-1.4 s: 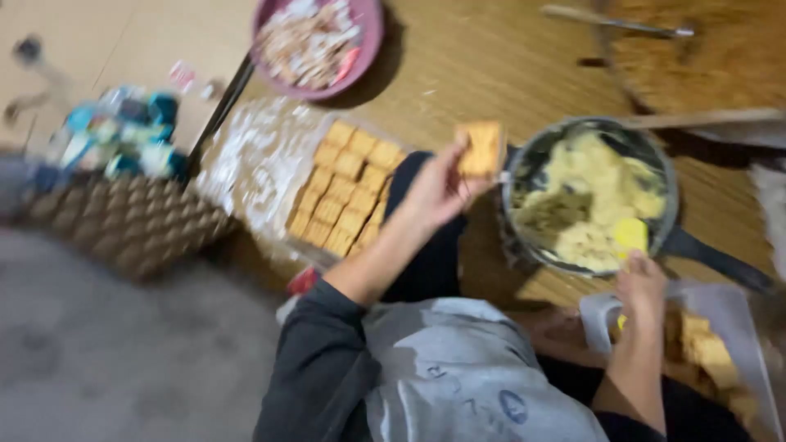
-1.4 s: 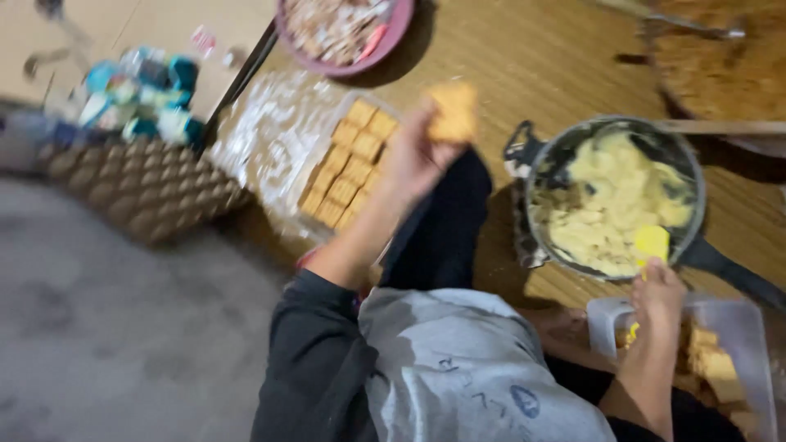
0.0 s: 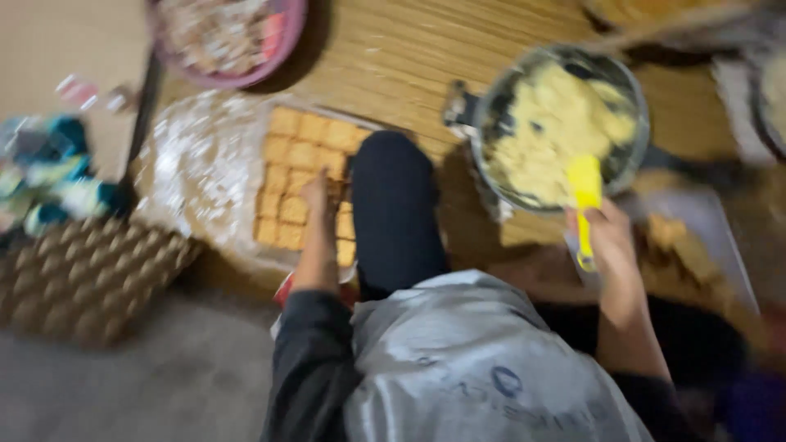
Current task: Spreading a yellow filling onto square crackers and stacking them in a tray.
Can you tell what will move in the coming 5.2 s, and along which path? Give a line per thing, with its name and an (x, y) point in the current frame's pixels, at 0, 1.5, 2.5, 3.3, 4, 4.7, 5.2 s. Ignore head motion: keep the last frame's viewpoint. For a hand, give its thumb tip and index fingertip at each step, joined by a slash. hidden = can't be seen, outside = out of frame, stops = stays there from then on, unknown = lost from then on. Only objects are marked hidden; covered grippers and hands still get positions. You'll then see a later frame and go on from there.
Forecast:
yellow plastic spatula: (585, 201) (548, 228) (567, 207) (582, 175) (560, 193) stops
bunch of square crackers: hidden (663, 242) (663, 242) (663, 242) (663, 242) (673, 233) (650, 229)
left hand: (330, 179)/(324, 172) (491, 140)/(491, 119) (484, 138)/(481, 121) (490, 144)/(487, 124) (495, 153)/(495, 133) (503, 159)/(507, 142) (505, 158)/(508, 141)
right hand: (585, 214)/(576, 208) (558, 231)/(550, 242) (580, 219)/(582, 225) (589, 194)/(594, 196) (652, 218)/(659, 224) (654, 240)/(700, 228) (649, 227)/(662, 219)

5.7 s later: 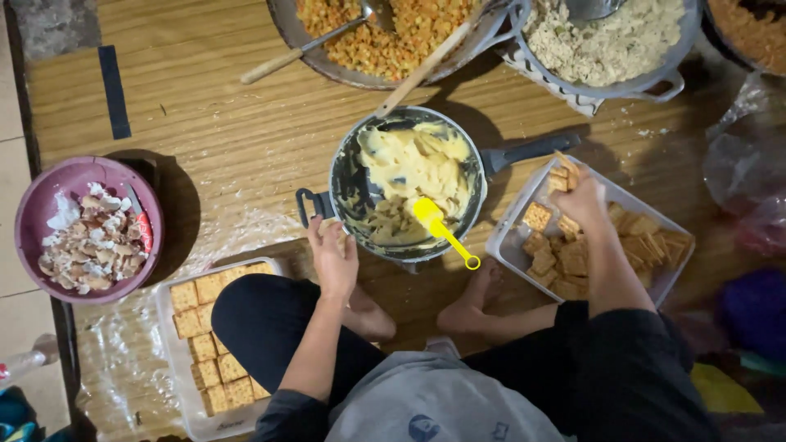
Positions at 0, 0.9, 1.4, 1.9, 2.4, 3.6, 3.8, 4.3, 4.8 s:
yellow plastic spatula: (440, 228) (440, 228) (440, 228) (440, 228) (441, 227) (424, 200) (418, 207) (410, 223) (384, 222)
bunch of square crackers: (564, 176) (413, 143) (426, 139) (425, 155) stops
square cracker spread with filling: hidden hidden hidden (439, 145) (355, 230) (320, 236) stops
left hand: (353, 237)/(342, 224) (341, 236)/(328, 225) (348, 242)/(335, 228) (367, 229)/(367, 223) (347, 231)/(346, 225) (318, 243)/(313, 237) (313, 243)/(307, 237) (313, 239)/(308, 235) (308, 238)/(305, 233)
right hand: (548, 199)/(560, 177) (397, 163)/(416, 132) (420, 150)/(430, 141) (440, 158)/(443, 160) (443, 231)/(446, 214) (430, 210)/(431, 203) (420, 214)/(425, 210) (408, 223)/(416, 225) (379, 219)/(381, 221)

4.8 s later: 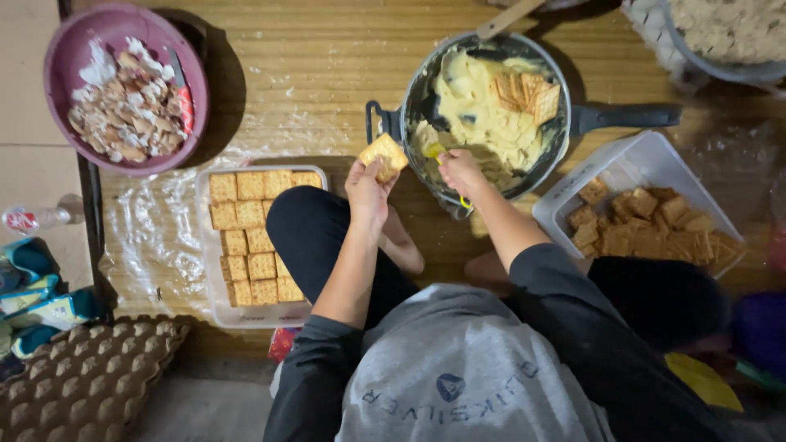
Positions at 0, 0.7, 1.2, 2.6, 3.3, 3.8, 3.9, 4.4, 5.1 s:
yellow plastic spatula: (441, 160) (518, 184) (520, 194) (433, 130) (488, 189) (471, 183) (474, 183) (492, 191) (492, 191)
square cracker spread with filling: (383, 157) (475, 168) (470, 177) (374, 123) (432, 160) (397, 138) (396, 139) (399, 142) (441, 159)
square cracker: hidden hidden hidden hidden hidden hidden hidden (548, 97) (538, 156)
left hand: (378, 159)/(374, 152) (448, 156)/(459, 150) (446, 166)/(460, 156) (353, 128)/(362, 120) (413, 155)/(429, 140) (374, 139)/(388, 124) (370, 144)/(383, 128) (379, 148)/(386, 134) (390, 140)/(427, 152)
right hand: (442, 155)/(442, 159) (513, 177)/(511, 172) (530, 191)/(523, 176) (441, 133)/(442, 144) (495, 171)/(490, 156) (486, 190)/(480, 168) (491, 181)/(489, 161) (536, 118)/(555, 110) (548, 169)/(551, 162)

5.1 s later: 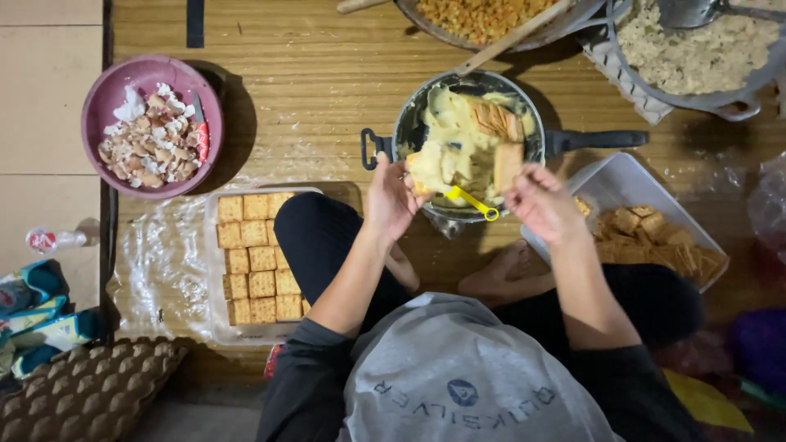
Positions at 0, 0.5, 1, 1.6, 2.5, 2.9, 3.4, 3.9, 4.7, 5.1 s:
yellow plastic spatula: (463, 196) (463, 196) (463, 196) hidden hidden hidden (461, 192) (454, 182) (498, 174) (492, 177)
square cracker spread with filling: (424, 171) (430, 179) (442, 184) (451, 179) (457, 176) (459, 180) (413, 167) (412, 174) (440, 161) (440, 167)
square cracker: (508, 167) (460, 178) (455, 189) (456, 186) (462, 184) (464, 186) (420, 173) (419, 178) (445, 166) (445, 173)
left hand: (378, 155)/(411, 166) (429, 173)/(429, 168) (452, 189)/(434, 164) (459, 195)/(447, 166) (467, 194)/(455, 167) (467, 202)/(449, 153) (431, 174)/(416, 164) (431, 177)/(413, 169) (460, 174)/(450, 155) (458, 176)/(451, 151)
right hand: (517, 177)/(520, 171) (475, 187)/(480, 179) (468, 200)/(467, 166) (455, 204)/(471, 178) (459, 204)/(471, 176) (463, 203)/(474, 180) (477, 203)/(480, 199) (464, 196)/(469, 192) (498, 187)/(508, 190) (490, 184)/(505, 189)

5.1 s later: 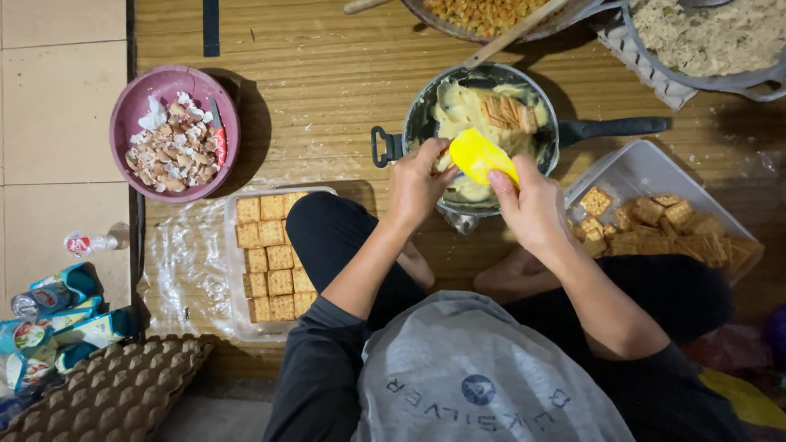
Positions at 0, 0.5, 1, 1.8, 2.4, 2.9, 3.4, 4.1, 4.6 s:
yellow plastic spatula: (494, 166) (499, 167) (508, 162) (486, 162) (488, 166) (510, 167) (526, 172) (508, 168) (544, 199)
square cracker: (447, 165) (448, 173) (455, 170) (438, 163) (439, 171) (446, 167) (449, 166) (457, 175) (430, 160)
left hand: (460, 167)/(451, 142) (466, 175)/(456, 153) (467, 174)/(457, 155) (445, 169)/(433, 147) (448, 176)/(439, 154) (456, 172)/(444, 153) (459, 171)/(447, 156) (464, 181)/(455, 163) (447, 166)/(427, 156)
right hand: (491, 173)/(508, 178) (500, 175)/(516, 180) (506, 170)/(521, 175) (480, 169)/(495, 173) (487, 174)/(502, 180) (510, 173)/(520, 179) (524, 178)/(537, 185) (502, 174)/(518, 182) (547, 199)/(564, 211)

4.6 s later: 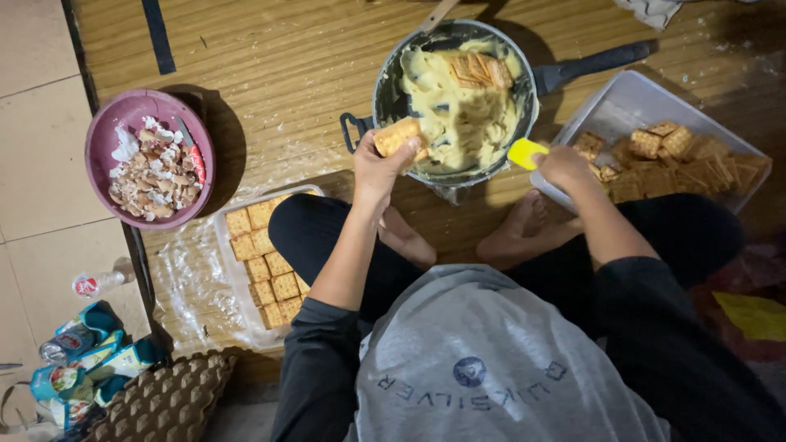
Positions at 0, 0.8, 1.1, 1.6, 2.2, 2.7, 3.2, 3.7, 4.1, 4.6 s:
yellow plastic spatula: (533, 156) (456, 143) (495, 129) (554, 156) (464, 136) (469, 132) (532, 141) (458, 146) (516, 131) (494, 127)
square cracker spread with filling: (399, 136) (406, 152) (415, 143) (406, 146) (415, 147) (419, 144) (409, 133) (413, 152) (407, 135) (406, 139)
square cracker: (400, 140) (412, 158) (420, 149) (407, 150) (421, 152) (424, 150) (410, 141) (419, 158) (410, 141) (411, 146)
left hand: (418, 143)/(397, 136) (426, 151)/(412, 139) (432, 149)/(416, 134) (428, 151)/(408, 142) (437, 151)/(425, 134) (437, 149)/(426, 130) (425, 142)/(401, 124) (437, 154)/(427, 136) (421, 144)/(403, 129) (421, 156)/(406, 135)
right hand: (536, 156)/(556, 164) (452, 147)/(475, 150) (492, 137)/(508, 141) (550, 153)/(572, 159) (458, 143)/(479, 149) (469, 138)/(489, 147) (533, 140)/(544, 152) (458, 150)/(473, 151) (515, 135)/(528, 143) (491, 137)/(512, 141)

